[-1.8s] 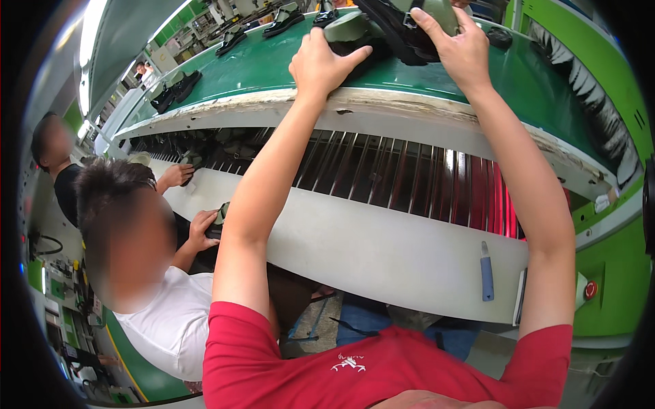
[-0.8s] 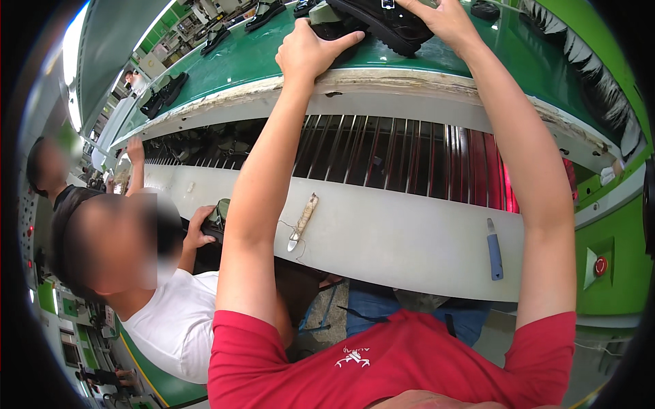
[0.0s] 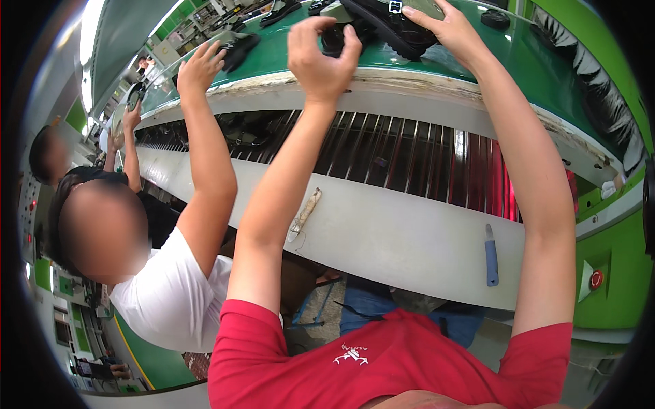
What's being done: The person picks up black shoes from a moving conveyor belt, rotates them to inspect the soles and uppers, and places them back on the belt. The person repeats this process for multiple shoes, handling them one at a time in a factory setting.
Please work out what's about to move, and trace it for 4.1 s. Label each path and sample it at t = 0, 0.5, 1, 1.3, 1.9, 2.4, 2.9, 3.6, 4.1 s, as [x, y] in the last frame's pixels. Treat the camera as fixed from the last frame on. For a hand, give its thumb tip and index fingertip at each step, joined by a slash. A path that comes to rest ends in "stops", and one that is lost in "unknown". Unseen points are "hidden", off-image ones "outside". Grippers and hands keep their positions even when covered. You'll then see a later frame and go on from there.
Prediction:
black buckled shoe on green last: [397, 22] [393, 21] [389, 19] [389, 20] [388, 2] outside [291, 4] [265, 16] [265, 16]
black buckled shoe on green last: [343, 33] [343, 33] [343, 33] [343, 33] [343, 33] [323, 22] [314, 22] [302, 40] [302, 40]
black buckled shoe on green last: [236, 51] [236, 51] [254, 40] [240, 40] [279, 29] [258, 50] stops
left hand: [348, 29]/[334, 20] [307, 2]/[289, 2] [268, 51]/[238, 42] [237, 34]/[220, 44] [288, 21]/[260, 27] [337, 32]/[309, 31] [340, 31]/[313, 35] [297, 68]/[291, 69] [397, 224]/[396, 222]
right hand: [406, 10]/outside [405, 10]/outside [402, 9]/outside [401, 10]/outside outside outside outside [398, 186]/[396, 159] [399, 233]/[399, 228]

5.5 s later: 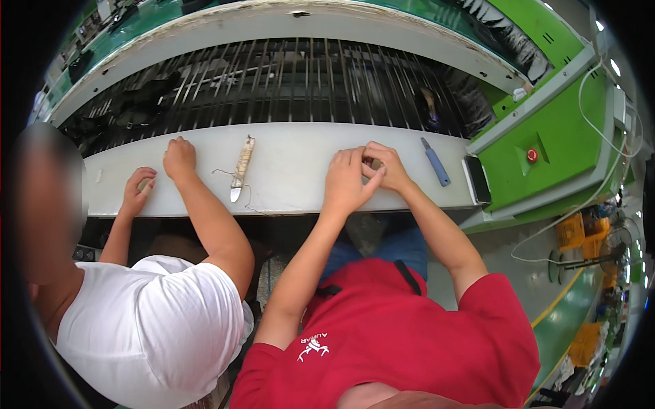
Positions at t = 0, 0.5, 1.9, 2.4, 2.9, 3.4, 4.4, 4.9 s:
black rubber sole: hidden hidden hidden hidden hidden hidden [436, 157] [423, 144]
left hand: [380, 170]/[364, 148] [379, 170]/[363, 151] [384, 197]/[381, 192] [383, 195]/[383, 195] [387, 196]/[384, 195] [390, 193]/[386, 194] [430, 163]/[425, 129] [424, 151]/[419, 126]
right hand: [359, 166]/[358, 158] [355, 169]/[356, 161] [463, 127]/[460, 121] [504, 36]/[510, 38] [508, 51]/[517, 58] [486, 36]/[502, 46] [466, 172]/[451, 116] [418, 150]/[424, 135]

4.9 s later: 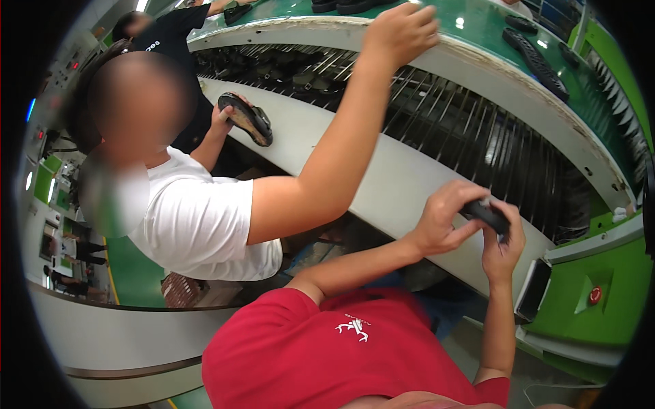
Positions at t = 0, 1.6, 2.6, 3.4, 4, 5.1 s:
black rubber sole: [485, 215] [450, 231] [454, 187] [472, 241] [467, 227] [462, 201]
glossy black shoe upper on green last: hidden [572, 218] [476, 222] [477, 239] [478, 257] [498, 236]
left hand: [483, 222]/[485, 193] [462, 182]/[456, 179] [451, 192]/[449, 174] [489, 231]/[497, 192] [483, 188]/[486, 172] [479, 161]/[483, 146]
right hand: [481, 219]/[493, 207] [557, 221]/[570, 212] [507, 231]/[491, 220] [490, 238]/[526, 218] [499, 228]/[520, 203] [472, 267]/[510, 249]

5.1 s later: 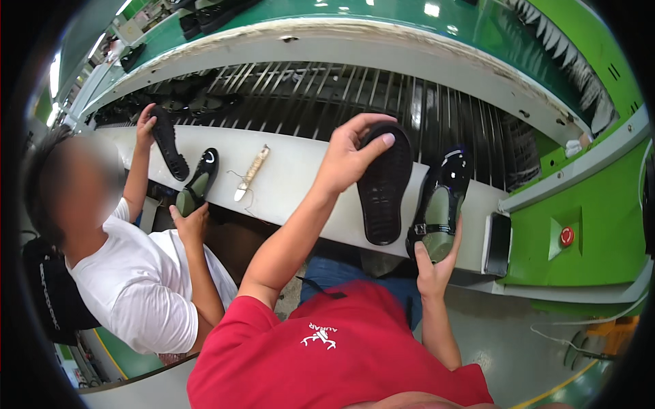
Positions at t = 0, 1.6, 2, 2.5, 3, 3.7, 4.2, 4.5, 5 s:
black rubber sole: [384, 184] [387, 174] [386, 173] [388, 173] [389, 174] [396, 199] [379, 179] [382, 195] [370, 197]
glossy black shoe upper on green last: [440, 204] [391, 226] [386, 225] [385, 227] [389, 225] [406, 233] [396, 216] [413, 217] [401, 218]
left hand: [391, 138]/[393, 120] [410, 205]/[399, 145] [406, 206]/[396, 149] [406, 206]/[396, 149] [407, 200]/[403, 151] [418, 214]/[418, 161] [405, 199]/[390, 137] [379, 219]/[369, 185] [368, 219]/[360, 196]
right hand: [419, 244]/[457, 214] [383, 286]/[415, 237] [380, 287]/[413, 237] [381, 285]/[414, 235] [384, 282]/[417, 234] [396, 277]/[430, 237] [392, 275]/[423, 227] [413, 264]/[429, 211] [410, 259]/[419, 209]

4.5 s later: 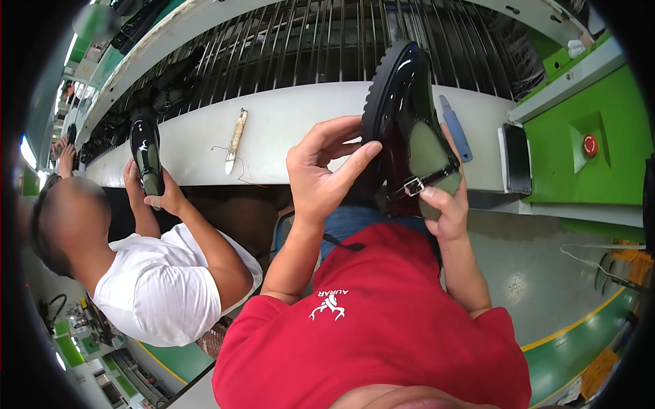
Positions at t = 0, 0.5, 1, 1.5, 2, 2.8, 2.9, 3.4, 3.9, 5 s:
black rubber sole: [376, 121] [363, 126] [351, 130] [326, 141] [362, 181] [384, 119] [385, 114] [422, 113] [423, 107] [422, 94]
glossy black shoe upper on green last: [418, 138] [404, 142] [393, 140] [355, 156] [348, 216] [375, 157] [382, 153] [400, 132] [380, 112] [381, 100]
left hand: [377, 147]/[357, 112] [366, 150]/[351, 128] [350, 149]/[343, 137] [322, 137]/[296, 108] [291, 157]/[329, 156] [305, 93]/[308, 78] [309, 89]/[305, 68] [422, 171]/[389, 70] [392, 125]/[366, 77] [391, 97]/[363, 64]
right hand: [430, 192]/[434, 130] [425, 186]/[423, 129] [417, 187]/[416, 125] [382, 215]/[385, 158] [362, 197]/[360, 164] [415, 204]/[425, 194] [425, 200]/[439, 178] [405, 149]/[388, 85] [438, 64]/[388, 66] [451, 53]/[400, 53]

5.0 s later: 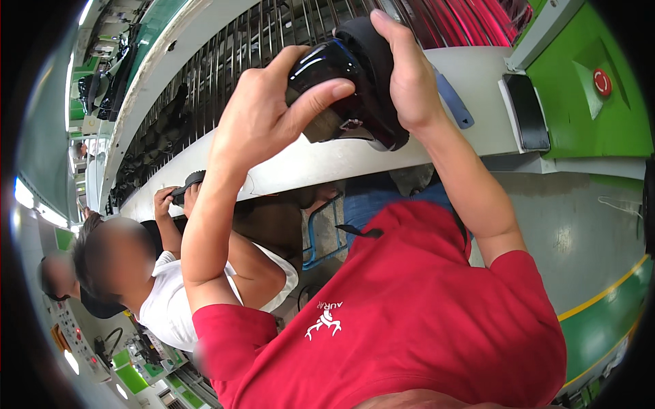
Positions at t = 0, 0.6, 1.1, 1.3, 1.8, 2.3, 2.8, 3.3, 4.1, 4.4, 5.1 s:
black rubber sole: [379, 72] [397, 81] [369, 93] [340, 119] [361, 173] [367, 174] [364, 150] [372, 156] [320, 122] [344, 124] [340, 128]
glossy black shoe upper on green last: [336, 94] [356, 95] [335, 113] [310, 131] [346, 140] [353, 143] [352, 126] [359, 129] [328, 99] [348, 102] [342, 106]
left hand: [339, 89]/[308, 62] [374, 102]/[331, 56] [362, 120]/[323, 75] [324, 139]/[291, 110] [362, 198]/[323, 139] [373, 191]/[337, 137] [345, 177]/[325, 120] [357, 173]/[338, 108] [324, 132]/[251, 96] [334, 131]/[305, 103] [325, 139]/[304, 114]
right hand: [395, 15]/[343, 36] [401, 31]/[360, 38] [362, 75]/[347, 56] [316, 140]/[315, 93] [373, 186]/[345, 164] [378, 184]/[358, 161] [389, 149]/[391, 101] [388, 154]/[396, 113] [374, 135]/[365, 53] [374, 139]/[367, 64] [370, 148]/[368, 76]

